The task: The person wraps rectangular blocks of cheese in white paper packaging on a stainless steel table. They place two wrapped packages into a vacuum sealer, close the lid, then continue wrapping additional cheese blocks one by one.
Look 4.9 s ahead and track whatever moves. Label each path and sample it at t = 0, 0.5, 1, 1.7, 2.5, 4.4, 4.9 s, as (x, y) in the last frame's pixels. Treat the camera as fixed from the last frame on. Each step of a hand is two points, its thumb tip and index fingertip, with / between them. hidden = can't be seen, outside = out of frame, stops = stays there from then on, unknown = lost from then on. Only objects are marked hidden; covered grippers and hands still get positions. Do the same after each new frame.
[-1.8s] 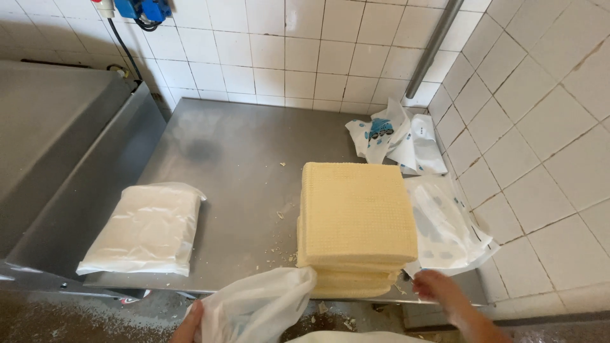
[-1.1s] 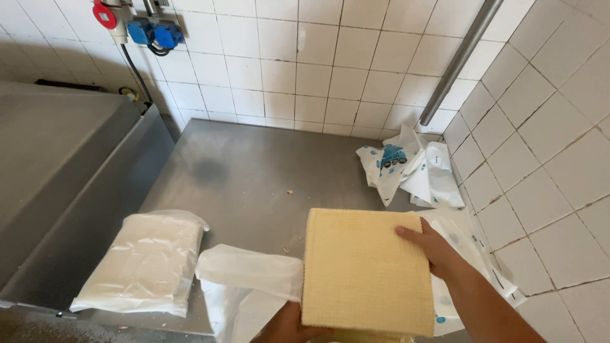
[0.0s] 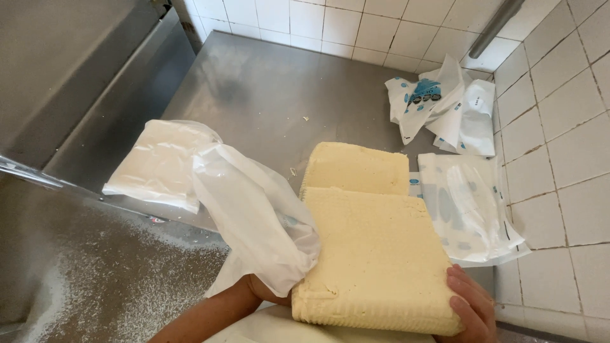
yellow cheese block: (374, 259) (391, 227) (401, 185) (390, 178) (389, 174) (236, 177) (163, 161)
white plastic cheese bag: (255, 219) (271, 162) (300, 79) (365, 116) (401, 111) (236, 177) (164, 164)
left hand: (323, 279)/(322, 220) (333, 253)/(338, 192) (333, 193)/(357, 140) (333, 173)/(325, 131) (331, 157)/(322, 133) (172, 177)/(196, 179) (121, 146)/(122, 155)
right hand: (437, 315)/(455, 300) (431, 262)/(466, 219) (367, 124)/(329, 73) (443, 109)/(451, 94) (490, 109)/(496, 109) unknown

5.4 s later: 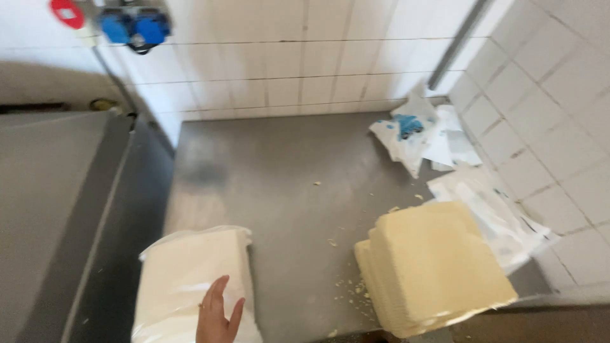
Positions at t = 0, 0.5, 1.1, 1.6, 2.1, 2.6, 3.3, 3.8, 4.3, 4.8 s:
white plastic cheese bag: hidden (499, 213) (509, 210) (544, 236) (609, 321) (586, 291) (577, 309) (605, 298) (521, 251) (356, 309)
left hand: (240, 301)/(225, 280) (355, 306)/(337, 285) (406, 321)/(382, 306) (516, 298)/(508, 279) (571, 314)/(566, 312) (556, 312)/(548, 311) (589, 312)/(588, 298) (533, 263)/(536, 255) (567, 340)/(568, 332) (440, 327)/(397, 298)

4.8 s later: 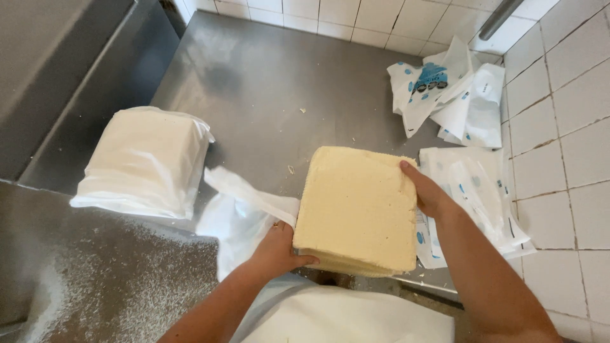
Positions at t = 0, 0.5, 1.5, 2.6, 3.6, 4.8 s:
yellow cheese block: (358, 210) (370, 204) (358, 285) (374, 247) (371, 217) (360, 208)
white plastic cheese bag: (243, 217) (239, 187) (220, 220) (263, 161) (384, 153) (359, 198)
left hand: (311, 261)/(292, 225) (322, 251)/(311, 204) (313, 332)/(303, 257) (322, 273)/(322, 214) (317, 237)/(305, 185) (302, 243)/(305, 224)
right hand: (394, 157)/(394, 164) (417, 235)/(434, 183) (408, 338)/(414, 303) (496, 260)/(483, 249) (443, 142)/(459, 129) (409, 259)/(405, 234)

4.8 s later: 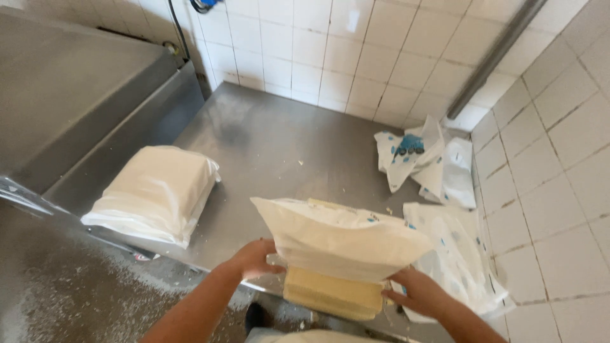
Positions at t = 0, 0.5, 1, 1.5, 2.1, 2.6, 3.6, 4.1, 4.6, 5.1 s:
yellow cheese block: (341, 246) (353, 243) (236, 232) (162, 189) (148, 181) stops
white plastic cheese bag: (341, 238) (353, 240) (236, 230) (162, 192) (147, 182) stops
white plastic cheese bag: hidden hidden hidden hidden (438, 241) (449, 253) (476, 240) (451, 298) (447, 288) (417, 277)
left hand: (284, 269)/(289, 253) (304, 260)/(300, 221) (167, 227)/(180, 220) (119, 178)/(100, 163) (223, 219)/(220, 195) (250, 276)/(236, 248) (303, 273)/(298, 246) (383, 284)/(387, 270) (314, 236)/(333, 247) (392, 316)/(409, 279)
right hand: (384, 294)/(381, 271) (362, 273)/(380, 241) (240, 249)/(254, 240) (175, 235)/(182, 223) (408, 241)/(409, 244) (437, 283)/(436, 283) (542, 203)/(553, 228) (455, 285)/(459, 282) (557, 258)/(549, 271) (421, 289)/(406, 252)

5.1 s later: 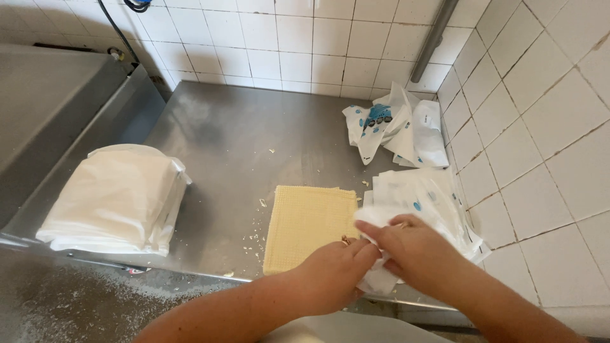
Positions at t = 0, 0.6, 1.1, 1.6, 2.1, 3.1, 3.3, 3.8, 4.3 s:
yellow cheese block: (307, 224) (307, 224) (310, 231) (305, 234) (323, 246) (329, 266) (332, 266) (325, 240) (320, 235)
white plastic cheese bag: (379, 248) (361, 209) (208, 206) (221, 256) (246, 204) (244, 225) (244, 220) (240, 209) (307, 177)
left hand: (361, 289)/(372, 251) (287, 182)/(294, 168) (238, 238)/(250, 230) (281, 282)/(273, 252) (287, 288)/(269, 228) (290, 324)/(278, 279) (288, 326)/(274, 268) (282, 276)/(261, 252) (272, 258)/(255, 235)
right hand: (387, 258)/(368, 225) (450, 260)/(454, 261) (337, 203)/(352, 202) (330, 206)/(344, 191) (368, 277)/(369, 227) (379, 298)/(378, 257) (389, 258)/(383, 208) (309, 182)/(305, 181) (387, 230)/(385, 212)

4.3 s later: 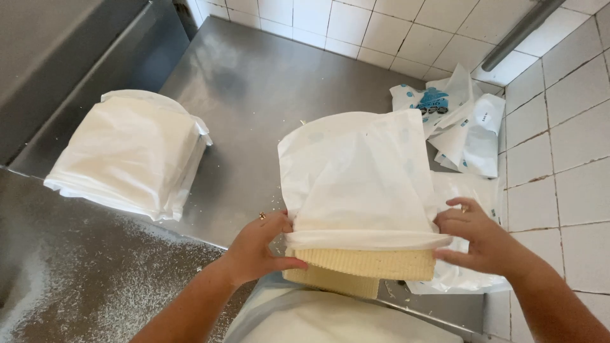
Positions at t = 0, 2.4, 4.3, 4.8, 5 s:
yellow cheese block: (362, 252) (149, 163) (135, 138) stops
white plastic cheese bag: (357, 181) (159, 164) (139, 138) stops
left hand: (303, 267)/(288, 237) (48, 135)/(74, 138) unknown
right hand: (438, 259)/(438, 237) (149, 156)/(168, 163) (266, 306)/(262, 308) (370, 311)/(387, 314) (428, 280)/(444, 280)

